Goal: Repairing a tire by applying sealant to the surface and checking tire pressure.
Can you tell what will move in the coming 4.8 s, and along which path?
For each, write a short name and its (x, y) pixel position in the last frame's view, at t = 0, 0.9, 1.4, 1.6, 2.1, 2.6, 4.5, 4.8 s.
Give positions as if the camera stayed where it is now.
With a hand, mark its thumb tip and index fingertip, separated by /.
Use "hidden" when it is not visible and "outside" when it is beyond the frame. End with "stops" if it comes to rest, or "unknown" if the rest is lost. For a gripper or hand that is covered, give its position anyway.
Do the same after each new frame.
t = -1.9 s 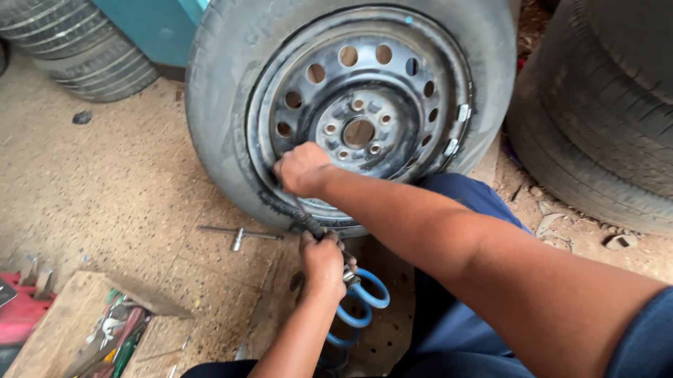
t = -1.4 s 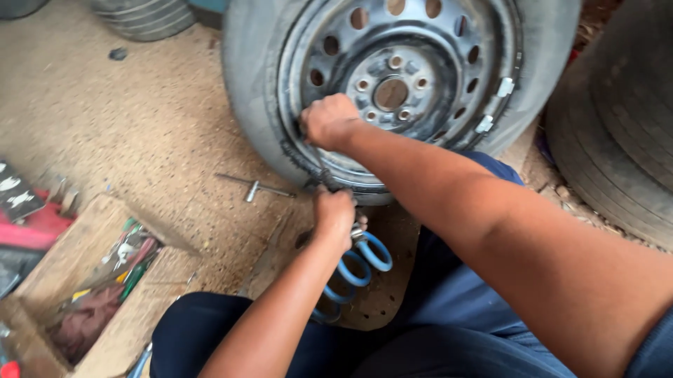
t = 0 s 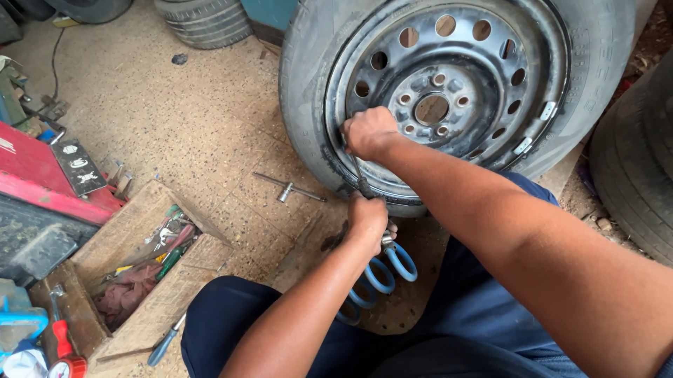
air inflator with blue coiled hose: (384, 262) (385, 261) (385, 261) (384, 261) (384, 261) (382, 261) (150, 304) (150, 304)
red tire pressure gauge: (66, 359) (66, 359) (66, 359) (66, 359) (66, 359) (66, 359) (117, 304) (268, 251)
left hand: (381, 203)/(374, 196) (382, 202)/(375, 197) (381, 202)/(373, 195) (382, 203)/(373, 195) (381, 203)/(373, 196) (381, 202)/(374, 197) (114, 308)/(127, 294) (314, 232)/(321, 217)
right hand: (347, 151)/(353, 137) (347, 150)/(344, 129) (346, 148)/(343, 121) (346, 149)/(343, 119) (347, 147)/(346, 120) (346, 149)/(348, 121) (352, 159)/(353, 118) (360, 161)/(360, 113)

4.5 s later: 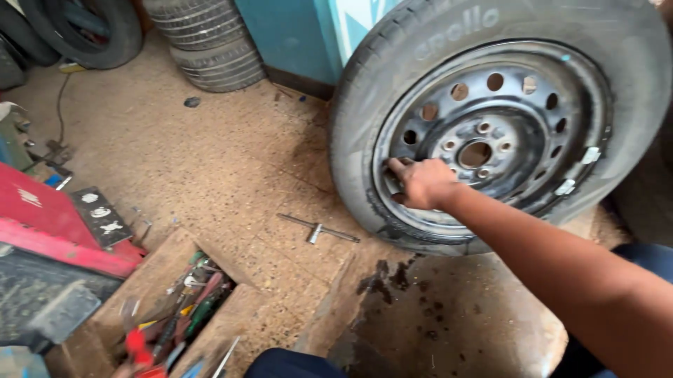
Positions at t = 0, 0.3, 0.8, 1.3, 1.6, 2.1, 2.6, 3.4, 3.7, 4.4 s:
red tire pressure gauge: (144, 362) (375, 312) (477, 269) (485, 252) (491, 248) (494, 241) (489, 242) (485, 246) (472, 262) outside
left hand: (137, 366)/(148, 348) (368, 278)/(369, 260) (436, 231)/(437, 228) (440, 220)/(441, 219) (445, 219)/(446, 219) (443, 215)/(447, 217) (442, 217)/(445, 219) (446, 222)/(447, 222) (447, 233)/(445, 231) outside
right hand: (392, 199)/(390, 158) (402, 201)/(398, 154) (422, 179)/(403, 157) (415, 191)/(403, 164) (422, 183)/(401, 167) (418, 179)/(406, 169) (417, 179)/(408, 168) (416, 178)/(408, 169) (416, 184)/(401, 168) (409, 210)/(399, 167)

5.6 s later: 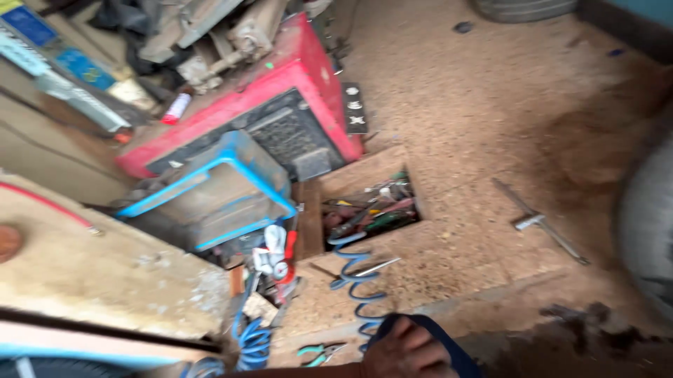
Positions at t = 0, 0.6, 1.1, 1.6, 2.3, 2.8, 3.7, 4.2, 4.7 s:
car tire on steel rim: (647, 226) (647, 226) (647, 226) (647, 226) (647, 226) (647, 226) (647, 226) (647, 226) outside
yellowish plastic mug: (131, 94) (131, 94) (131, 94) (163, 102) (129, 80) (199, 8) hidden hidden outside

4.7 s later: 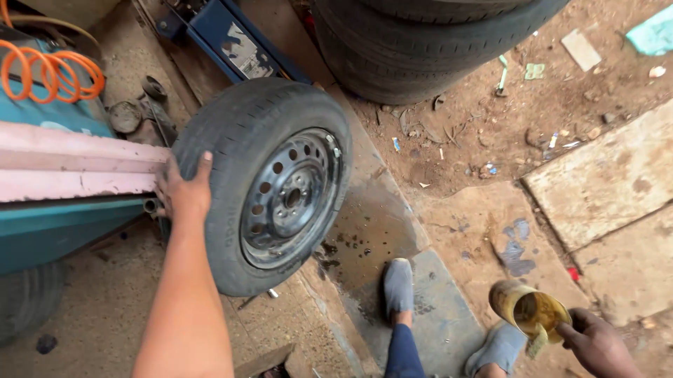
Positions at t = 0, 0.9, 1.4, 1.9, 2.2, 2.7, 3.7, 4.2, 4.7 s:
car tire on steel rim: (261, 187) (318, 188) (369, 164) (464, 180) (476, 211) (470, 207) (464, 184) (490, 115) (507, 123)
yellowish plastic mug: (528, 310) (538, 301) (572, 312) (621, 335) (651, 351) outside (632, 201) (649, 178) (649, 178)
yellowish bristle brush: (537, 338) (562, 324) (611, 344) outside outside outside (672, 212) outside outside
left hand: (209, 155)/(168, 156) (393, 213)/(374, 156) (605, 221)/(599, 143) outside/(658, 148) outside outside/(662, 183) outside outside outside
right hand: (558, 322)/(561, 323) (548, 315)/(554, 313) (576, 329)/(574, 329) (614, 355)/(611, 354) (648, 369)/(642, 367) outside (649, 203)/(645, 200) (639, 199)/(647, 182) (633, 181)/(642, 167)

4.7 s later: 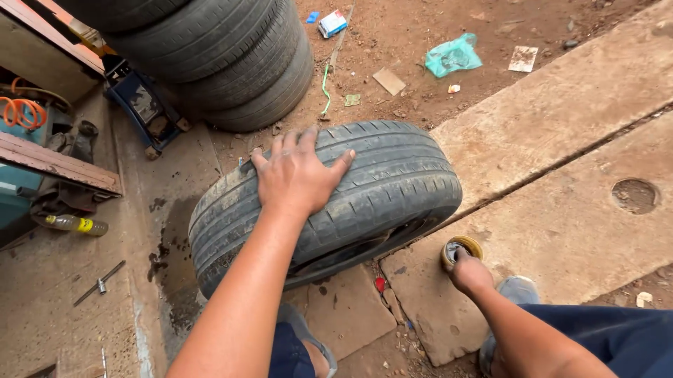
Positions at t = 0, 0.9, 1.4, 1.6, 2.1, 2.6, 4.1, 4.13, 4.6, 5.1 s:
car tire on steel rim: (326, 208) (317, 188) (323, 203) (325, 219) (315, 266) (273, 253) (269, 255) (269, 254) (272, 254) (278, 254)
yellowish bristle brush: (459, 255) (458, 253) (458, 252) (469, 244) (426, 194) (438, 215) (420, 173) (409, 174) (371, 163) (263, 186)
left hand: (353, 156)/(309, 126) (331, 146)/(291, 126) (343, 152)/(301, 129) (349, 164)/(310, 140) (337, 202)/(306, 171) (265, 197)/(244, 174) (229, 200)/(226, 188) (230, 199)/(226, 188) (223, 201)/(223, 188) (216, 198)/(218, 187)
right hand: (442, 262)/(458, 248) (451, 247)/(449, 246) (459, 255)/(458, 247) (470, 235)/(468, 235) (449, 193)/(443, 183) (438, 213)/(446, 215) (425, 165)/(433, 174) (405, 169)/(418, 175) (380, 155)/(388, 165) (261, 199)/(275, 184)

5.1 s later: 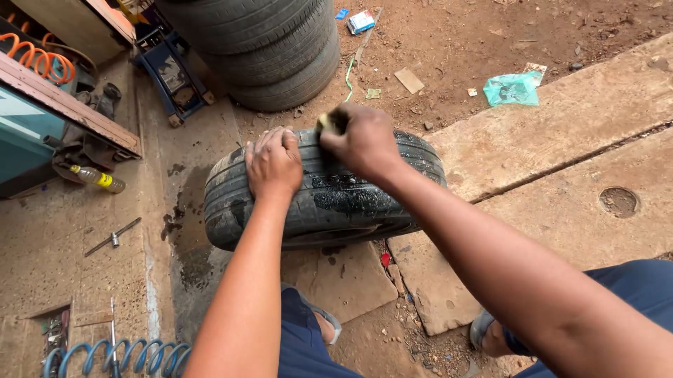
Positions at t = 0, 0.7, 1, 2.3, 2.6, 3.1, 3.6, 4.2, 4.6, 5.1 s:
car tire on steel rim: (324, 189) (317, 190) (314, 187) (319, 186) (320, 186) (316, 198) (318, 198) (319, 200) (310, 201) (287, 212)
yellowish bristle brush: (330, 124) (363, 192) (420, 180) (324, 184) (436, 188) (329, 123) (421, 157) (442, 198) (361, 201) (402, 202)
left hand: (289, 131)/(286, 128) (294, 132)/(284, 130) (298, 137)/(277, 125) (279, 151)/(259, 136) (273, 154)/(255, 137) (314, 160)/(283, 142) (299, 162)/(270, 142) (290, 164)/(262, 148) (267, 170)/(240, 153) (221, 196)/(199, 179)
right hand: (328, 133)/(339, 125) (363, 198)/(371, 190) (426, 179)/(427, 182) (322, 189)/(333, 186) (443, 185)/(443, 191) (332, 118)/(343, 123) (415, 163)/(422, 170) (448, 193)/(449, 201) (359, 209)/(365, 203) (396, 199)/(400, 209)

